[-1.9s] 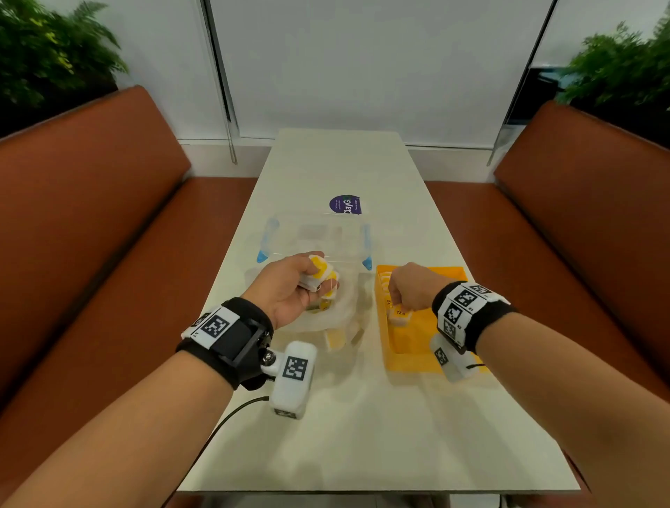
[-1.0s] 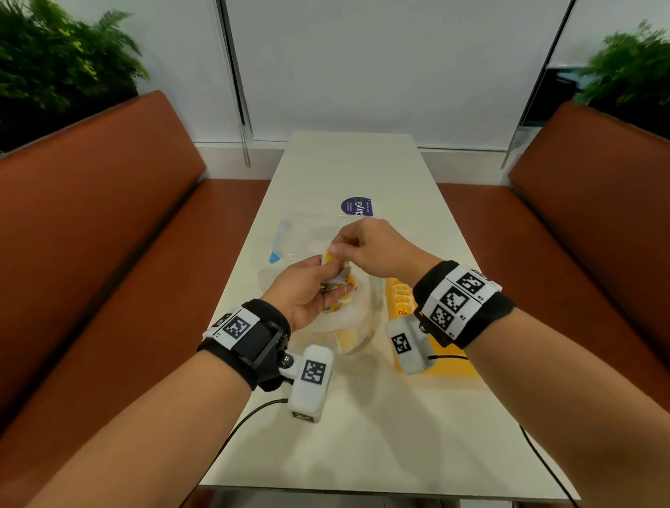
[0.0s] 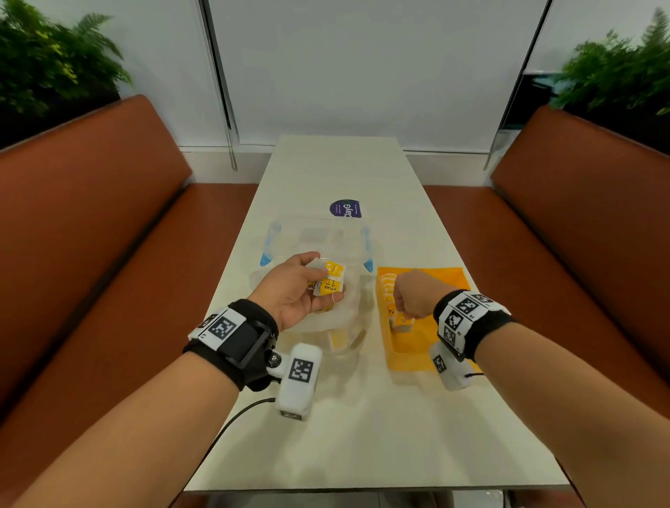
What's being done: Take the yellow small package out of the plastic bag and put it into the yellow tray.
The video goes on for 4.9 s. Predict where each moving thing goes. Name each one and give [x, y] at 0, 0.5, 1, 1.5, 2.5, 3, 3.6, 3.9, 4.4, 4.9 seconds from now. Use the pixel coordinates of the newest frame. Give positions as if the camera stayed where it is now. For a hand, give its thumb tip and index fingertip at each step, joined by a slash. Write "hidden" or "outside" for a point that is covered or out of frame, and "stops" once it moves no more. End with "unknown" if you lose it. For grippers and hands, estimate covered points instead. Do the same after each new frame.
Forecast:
bunch of yellow-tagged tea bags: [329, 280] [326, 282] [328, 280] [326, 283] [338, 289] [332, 286] [332, 280] [329, 277] [324, 286] [327, 285]
yellow-tagged tea bag: hidden hidden [329, 266] [340, 259] [363, 267] [402, 327] [398, 331] stops
left hand: [328, 274]/[325, 256] [326, 278]/[322, 263] [333, 276]/[326, 261] [334, 273]/[328, 251] [344, 283]/[344, 269] [333, 291]/[333, 266] [334, 277]/[332, 269] [329, 271]/[330, 268] [331, 268]/[328, 268] [333, 270]/[331, 260]
right hand: [407, 307]/[405, 310] [401, 311]/[397, 307] [334, 272]/[336, 258] [349, 254]/[331, 232] [356, 249]/[349, 248] [409, 312]/[402, 317] [407, 320]/[399, 319] [399, 324]/[399, 308] [329, 275]/[335, 267] [342, 268]/[336, 259]

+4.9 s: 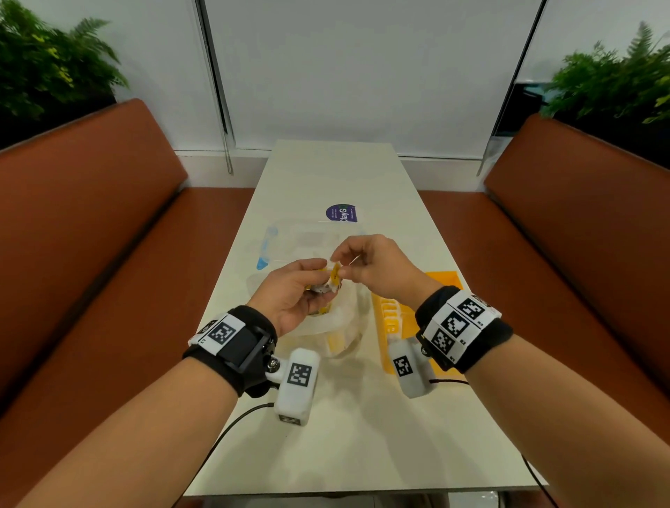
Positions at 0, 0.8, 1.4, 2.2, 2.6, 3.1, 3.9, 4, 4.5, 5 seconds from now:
yellow-tagged tea bag: [334, 277] [384, 293] [394, 341] [395, 341] [395, 341] [395, 341] hidden hidden hidden hidden
yellow-tagged tea bag: hidden hidden hidden [329, 268] [333, 265] [404, 330] [392, 344] stops
yellow-tagged tea bag: hidden hidden hidden hidden hidden [318, 281] [319, 279] [319, 279] [325, 279] [338, 281]
left hand: [330, 274]/[328, 263] [313, 268]/[324, 262] [317, 280]/[313, 265] [327, 277]/[324, 271] [332, 279]/[332, 266] [320, 296]/[315, 266] [324, 294]/[325, 272] [323, 293]/[324, 272] [322, 290]/[320, 269] [326, 304]/[336, 278]
right hand: [339, 271]/[333, 263] [388, 283]/[377, 281] [398, 332]/[392, 329] [331, 261]/[335, 263] [341, 263]/[339, 258] [407, 309]/[394, 312] [397, 336]/[401, 339] [394, 335]/[402, 338] [383, 306]/[394, 294] [342, 275]/[347, 274]

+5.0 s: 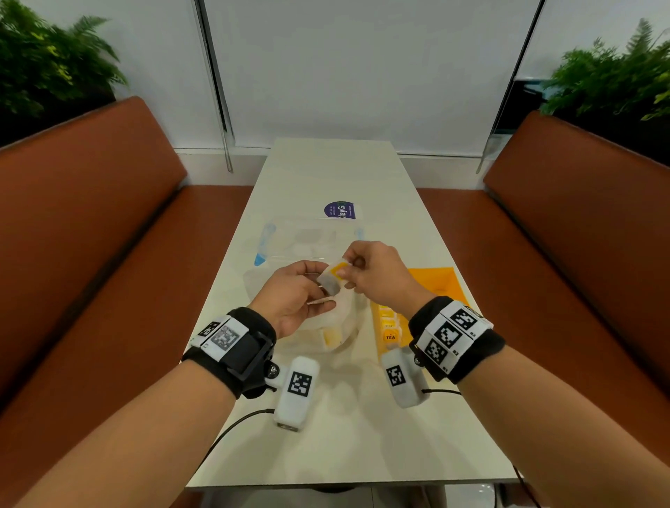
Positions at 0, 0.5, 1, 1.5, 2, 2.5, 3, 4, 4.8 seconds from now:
yellow-tagged tea bag: [334, 277] [411, 334] [389, 342] hidden hidden hidden hidden hidden hidden
bunch of yellow-tagged tea bags: hidden hidden [299, 299] [299, 299] [298, 296] [297, 293] [296, 291] [302, 277] [308, 275]
translucent plastic bag: [322, 322] [322, 322] [322, 322] [302, 317] [294, 320] [293, 323] [301, 324] [325, 318] [325, 318]
left hand: [322, 299]/[332, 273] [303, 285]/[311, 262] [297, 277]/[303, 258] [268, 285]/[279, 272] [272, 309]/[268, 271] [272, 312]/[268, 273] [273, 308]/[271, 272] [312, 246]/[320, 255] [323, 271]/[323, 263]
right hand: [338, 270]/[343, 269] [413, 320]/[400, 320] [396, 340]/[391, 339] [312, 287]/[303, 286] [276, 321]/[296, 304] [290, 321]/[289, 321] [309, 299]/[281, 283] [317, 294]/[302, 276] [327, 280]/[311, 256]

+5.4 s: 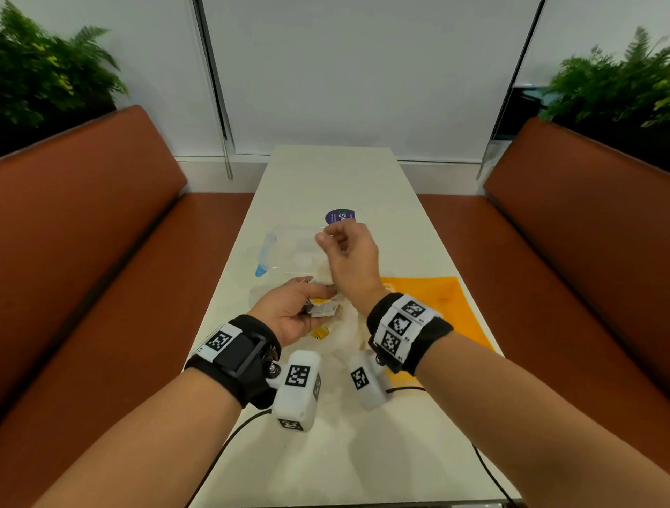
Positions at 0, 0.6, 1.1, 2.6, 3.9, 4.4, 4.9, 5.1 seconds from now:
bunch of yellow-tagged tea bags: [321, 306] [313, 304] [313, 295] [313, 291] [313, 295] [316, 299] stops
yellow-tagged tea bag: hidden hidden hidden hidden hidden [321, 285] [344, 267] [342, 267]
left hand: [337, 295]/[332, 281] [321, 287]/[320, 273] [323, 286]/[319, 276] [324, 291]/[314, 272] [324, 284]/[316, 274] [323, 270]/[330, 274] [330, 282]/[327, 282] [329, 280]/[324, 279]
right hand: [319, 235]/[325, 234] [319, 290]/[300, 271] [342, 293]/[316, 281] [415, 264]/[407, 266] [328, 282]/[323, 265] [330, 291]/[333, 277] [339, 270]/[325, 265] [342, 259]/[336, 259]

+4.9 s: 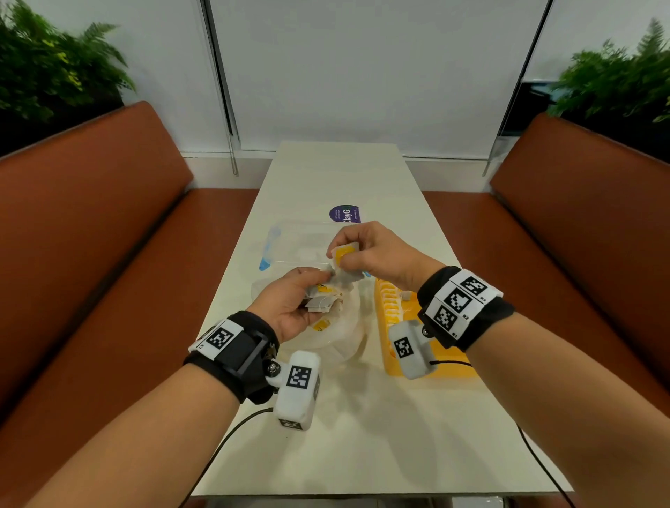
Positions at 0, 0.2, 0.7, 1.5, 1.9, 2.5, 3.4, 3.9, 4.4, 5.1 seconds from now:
yellow-tagged tea bag: [345, 260] [343, 260] [404, 284] [415, 289] [412, 293] [409, 292] stops
left hand: [332, 276]/[329, 276] [331, 273]/[326, 273] [326, 270]/[321, 272] [323, 269]/[317, 270] [321, 271]/[314, 272] [321, 271]/[314, 272] [321, 267]/[317, 270] [320, 267]/[317, 269] [326, 270]/[324, 266] [334, 281]/[329, 265]
right hand: [341, 264]/[327, 258] [344, 252]/[338, 253] [413, 268]/[408, 267] [421, 261]/[417, 266] [421, 272]/[417, 275] [418, 274]/[414, 277] [347, 257]/[350, 255] [333, 258]/[331, 245] [341, 288]/[334, 270] [344, 253]/[343, 261]

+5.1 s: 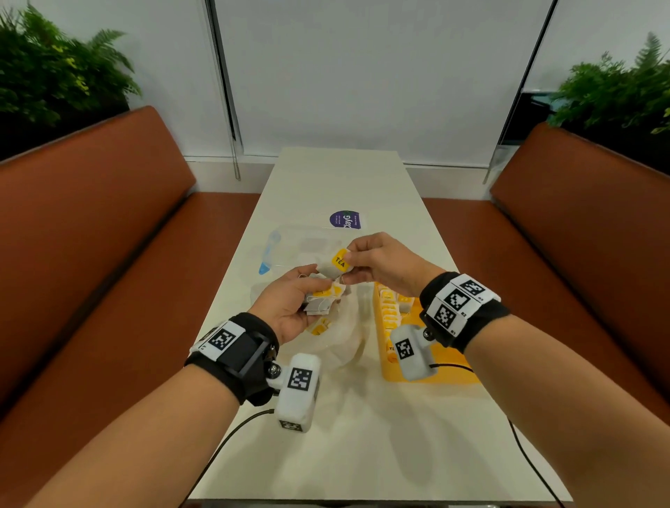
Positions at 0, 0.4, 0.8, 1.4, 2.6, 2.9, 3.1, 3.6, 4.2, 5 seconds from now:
bunch of yellow-tagged tea bags: [323, 297] [327, 308] [320, 301] [318, 304] [319, 307] [317, 305] [315, 304] [309, 307] [310, 304] [304, 299]
yellow-tagged tea bag: [336, 264] [314, 260] [377, 253] [408, 304] [405, 302] [404, 301] [404, 301] hidden hidden hidden
yellow-tagged tea bag: hidden hidden hidden hidden [312, 279] [332, 262] [363, 260] [416, 306] [409, 313] hidden
left hand: [332, 285]/[327, 270] [338, 290]/[337, 277] [329, 282]/[329, 276] [325, 285]/[326, 278] [328, 293]/[328, 277] [327, 286]/[319, 261] [324, 285]/[317, 263] [317, 287]/[313, 270] [319, 284]/[313, 277] [287, 248]/[313, 270]
right hand: [343, 259]/[342, 266] [322, 254]/[319, 259] [381, 245]/[382, 249] [414, 295]/[412, 294] [305, 271]/[311, 270] [339, 253]/[328, 240] [371, 250]/[365, 249] [425, 286]/[420, 287] [416, 295]/[415, 295] [299, 289]/[303, 274]

